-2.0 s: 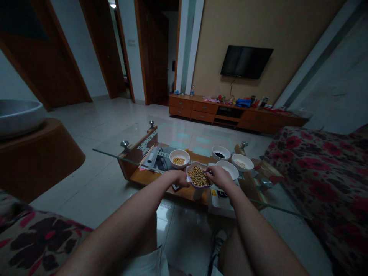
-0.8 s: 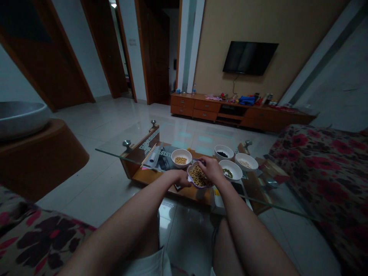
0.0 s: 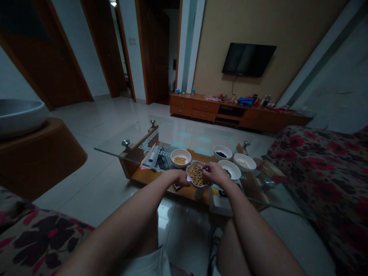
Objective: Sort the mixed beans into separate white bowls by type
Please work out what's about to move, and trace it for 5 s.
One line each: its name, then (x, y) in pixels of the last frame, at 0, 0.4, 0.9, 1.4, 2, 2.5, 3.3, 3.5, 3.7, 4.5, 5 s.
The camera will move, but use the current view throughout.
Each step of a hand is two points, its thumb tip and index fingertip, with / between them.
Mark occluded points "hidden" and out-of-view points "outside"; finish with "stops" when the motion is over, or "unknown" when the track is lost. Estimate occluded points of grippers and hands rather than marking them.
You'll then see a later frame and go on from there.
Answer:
small purple spoon: (202, 169) (202, 170) (202, 170) (204, 166) (199, 159) (205, 167) (201, 174) stops
right hand: (204, 171)/(203, 171) (203, 171)/(202, 171) (203, 171)/(201, 171) (203, 166)/(201, 166) (198, 158)/(196, 156) (204, 169)/(203, 168) (202, 177)/(200, 177) stops

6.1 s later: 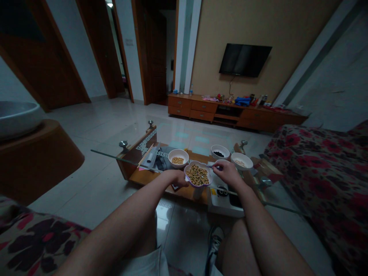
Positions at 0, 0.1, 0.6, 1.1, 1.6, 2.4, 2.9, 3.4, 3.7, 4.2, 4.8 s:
small purple spoon: (213, 166) (209, 168) (204, 172) (202, 172) (201, 172) (203, 171) (224, 164) (217, 168) (211, 169) (207, 172) (203, 173)
right hand: (214, 167)/(212, 168) (210, 169)/(208, 170) (205, 172)/(204, 173) (203, 173)/(202, 173) (203, 173)/(202, 173) (203, 171)/(202, 173) (224, 165)/(223, 165) (218, 168)/(216, 169) (212, 168)/(211, 169) (208, 173)/(206, 172) (204, 174)/(202, 173)

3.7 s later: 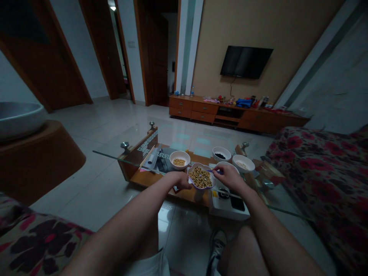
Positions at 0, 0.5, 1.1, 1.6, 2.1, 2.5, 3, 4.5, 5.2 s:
small purple spoon: (212, 170) (208, 174) (205, 175) (203, 176) (203, 176) (203, 176) (203, 176) (193, 164) (206, 174)
right hand: (214, 170)/(212, 171) (209, 175)/(208, 174) (206, 175)/(204, 175) (204, 177)/(203, 177) (204, 177)/(203, 178) (205, 177)/(203, 179) (205, 178)/(204, 179) (193, 164)/(192, 162) (206, 175)/(205, 175)

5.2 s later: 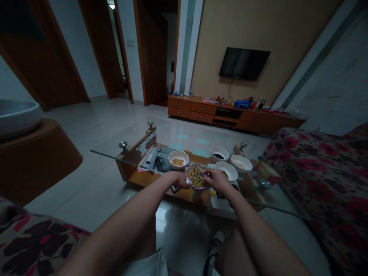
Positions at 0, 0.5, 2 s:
small purple spoon: (205, 175) (202, 175) (230, 166)
right hand: (205, 176)/(203, 176) (203, 176)/(202, 178) (231, 168)/(230, 168)

